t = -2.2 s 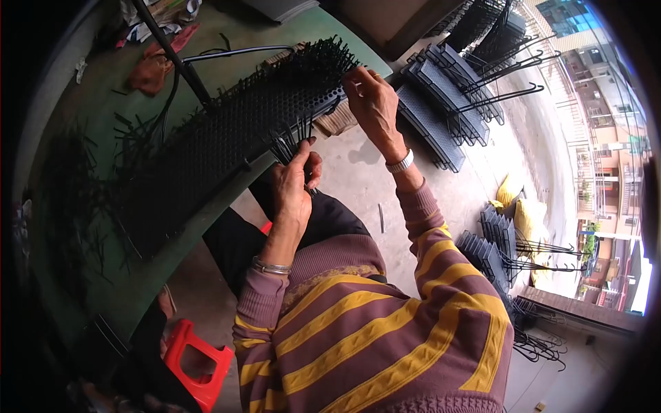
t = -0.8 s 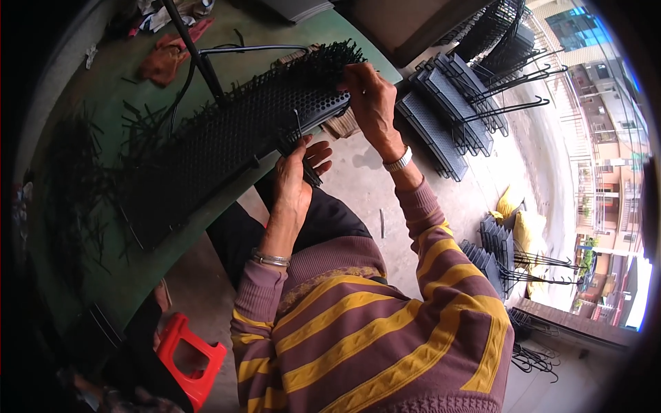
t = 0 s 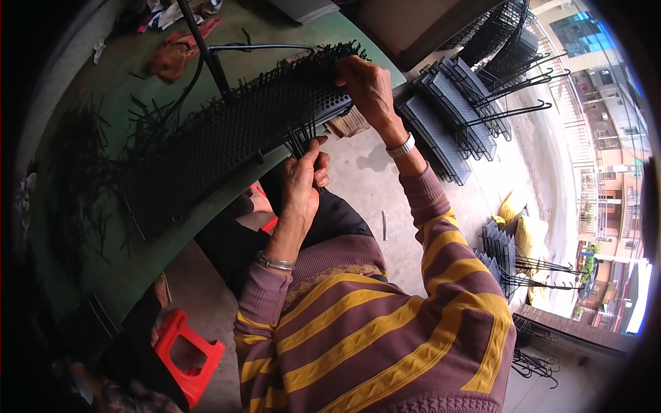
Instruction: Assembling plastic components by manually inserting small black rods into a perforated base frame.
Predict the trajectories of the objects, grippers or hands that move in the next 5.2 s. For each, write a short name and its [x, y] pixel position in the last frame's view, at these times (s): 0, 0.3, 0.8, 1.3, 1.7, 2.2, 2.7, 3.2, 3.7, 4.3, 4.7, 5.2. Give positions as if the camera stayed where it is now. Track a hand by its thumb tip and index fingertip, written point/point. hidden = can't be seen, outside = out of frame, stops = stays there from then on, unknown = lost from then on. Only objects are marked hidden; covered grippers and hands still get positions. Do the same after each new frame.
bunch of thin black rods: [304, 146] [306, 144] [303, 139] [294, 141] [300, 141] [296, 141] stops
left hand: [316, 137]/[324, 139] [316, 137]/[327, 140] [317, 133]/[327, 134] [302, 126]/[316, 130] [310, 132]/[322, 135] stops
right hand: [343, 66]/[340, 66] [340, 77]/[337, 71] [327, 101]/[326, 94] [351, 85]/[349, 85] [345, 69]/[345, 67] [341, 66]/[343, 66] [333, 69]/[337, 66] [334, 70]/[338, 64] [339, 62]/[337, 62] [330, 72]/[327, 65] [332, 79]/[327, 63] [330, 86]/[329, 62]

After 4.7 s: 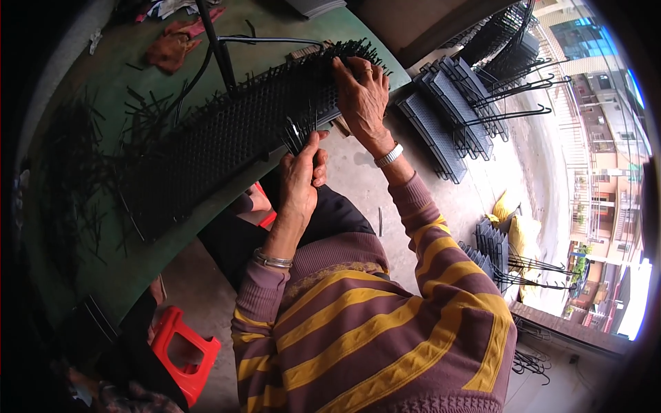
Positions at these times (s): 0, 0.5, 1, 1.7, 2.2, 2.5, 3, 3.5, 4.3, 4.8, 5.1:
bunch of thin black rods: [302, 138] [300, 138] [301, 138] [296, 137] [296, 136] [298, 139] [304, 138] [301, 141] [302, 138] [285, 141] [299, 136]
left hand: [316, 131]/[325, 135] [314, 131]/[323, 134] [315, 132]/[323, 135] [308, 129]/[318, 133] [313, 128]/[322, 134] [315, 132]/[325, 136] [318, 134]/[329, 140] [317, 135]/[328, 142] [318, 132]/[332, 138] [297, 124]/[317, 129] [310, 126]/[325, 134]
right hand: [340, 77]/[336, 60] [337, 85]/[338, 60] [344, 95]/[351, 65] [348, 61]/[349, 54] [334, 69]/[329, 55] [348, 75]/[348, 60] [323, 116]/[320, 115] [342, 70]/[342, 68] [324, 118]/[320, 120] [342, 68]/[340, 67] [332, 56]/[332, 53]

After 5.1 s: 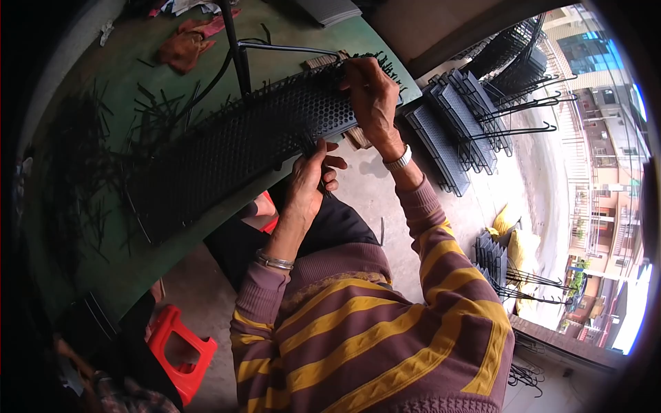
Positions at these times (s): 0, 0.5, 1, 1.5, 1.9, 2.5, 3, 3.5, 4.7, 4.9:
right hand: [349, 69]/[349, 66] [344, 70]/[344, 67] [324, 74]/[327, 71] [329, 75]/[328, 71] [336, 78]/[335, 71] [328, 126]/[324, 124] [328, 134]/[329, 138] [339, 85]/[338, 79] [345, 120]/[343, 125] [371, 79]/[368, 77]

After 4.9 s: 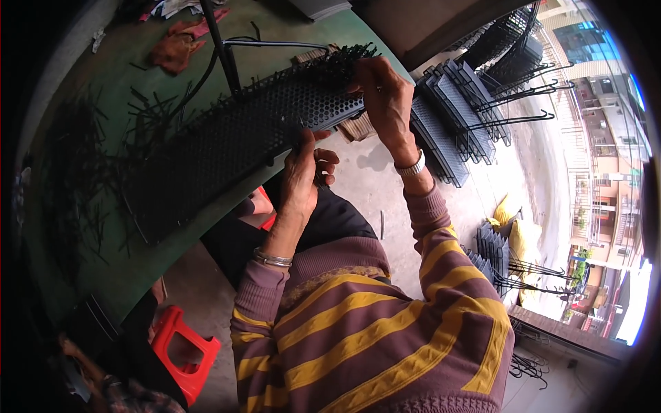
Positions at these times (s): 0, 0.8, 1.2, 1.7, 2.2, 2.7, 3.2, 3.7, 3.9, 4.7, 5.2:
bunch of thin black rods: [296, 139] [303, 149] [298, 147] [234, 172] [201, 213] [149, 275] [141, 251] [142, 253] [147, 258] [165, 238] [296, 163]
left hand: [307, 128]/[327, 138] [310, 139]/[323, 142] [309, 142]/[320, 144] [246, 163]/[265, 169] [209, 204]/[227, 200] [143, 260]/[156, 257] [145, 243]/[158, 254] [152, 248]/[163, 257] [155, 247]/[170, 260] [180, 217]/[191, 208] [317, 158]/[328, 158]
right hand: [360, 70]/[357, 68] [344, 68]/[342, 65] [341, 67]/[339, 63] [339, 67]/[337, 65] [337, 68]/[336, 66] [338, 68]/[331, 63] [341, 68]/[334, 63] [338, 77]/[333, 57] [350, 99]/[350, 75] [347, 101]/[343, 102] [324, 132]/[320, 134]

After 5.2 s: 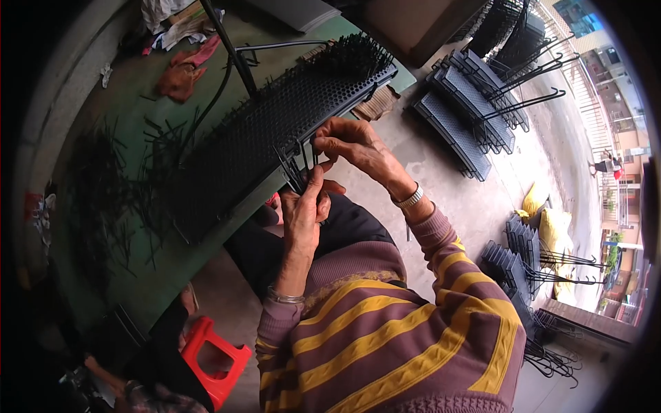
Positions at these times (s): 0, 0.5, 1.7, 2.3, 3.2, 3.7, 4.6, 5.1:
bunch of thin black rods: [299, 172] [291, 162] [318, 141] [315, 140] [316, 146] [321, 147] [306, 117] [332, 135]
left hand: [317, 166]/[330, 164] [301, 142]/[317, 148] [331, 136]/[344, 141] [326, 129]/[342, 136] [326, 124]/[339, 128] [324, 129]/[338, 132] [325, 115]/[336, 117] [349, 135]/[364, 147]
right hand: [319, 140]/[317, 142] [360, 87]/[363, 84] [339, 61]/[338, 60] [338, 60]/[339, 60] [373, 70]/[375, 68] [347, 69]/[349, 65] [342, 103]/[332, 91] [350, 116]/[347, 120]

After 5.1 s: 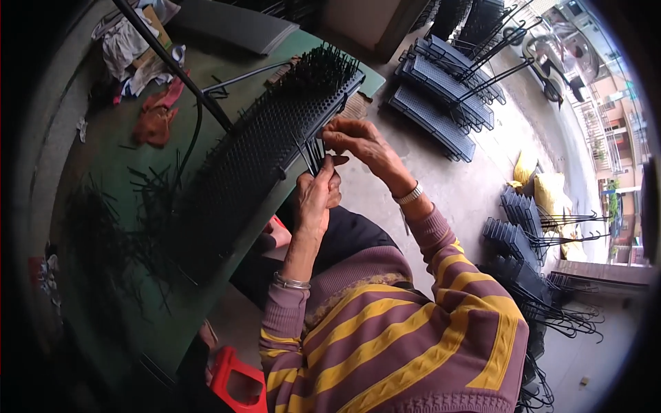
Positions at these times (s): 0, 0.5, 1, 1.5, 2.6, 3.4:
bunch of thin black rods: [313, 156] [293, 165] [298, 162] [304, 157] [294, 162] [294, 166]
left hand: [329, 154]/[345, 161] [305, 147]/[316, 150] [309, 154]/[322, 155] [314, 154]/[329, 155] [307, 155]/[318, 152] [306, 163]/[321, 165]
right hand: [326, 135]/[324, 139] [346, 83]/[348, 81] [338, 80]/[337, 77] [322, 86]/[324, 85] [350, 88]/[350, 87] [331, 81]/[329, 78]

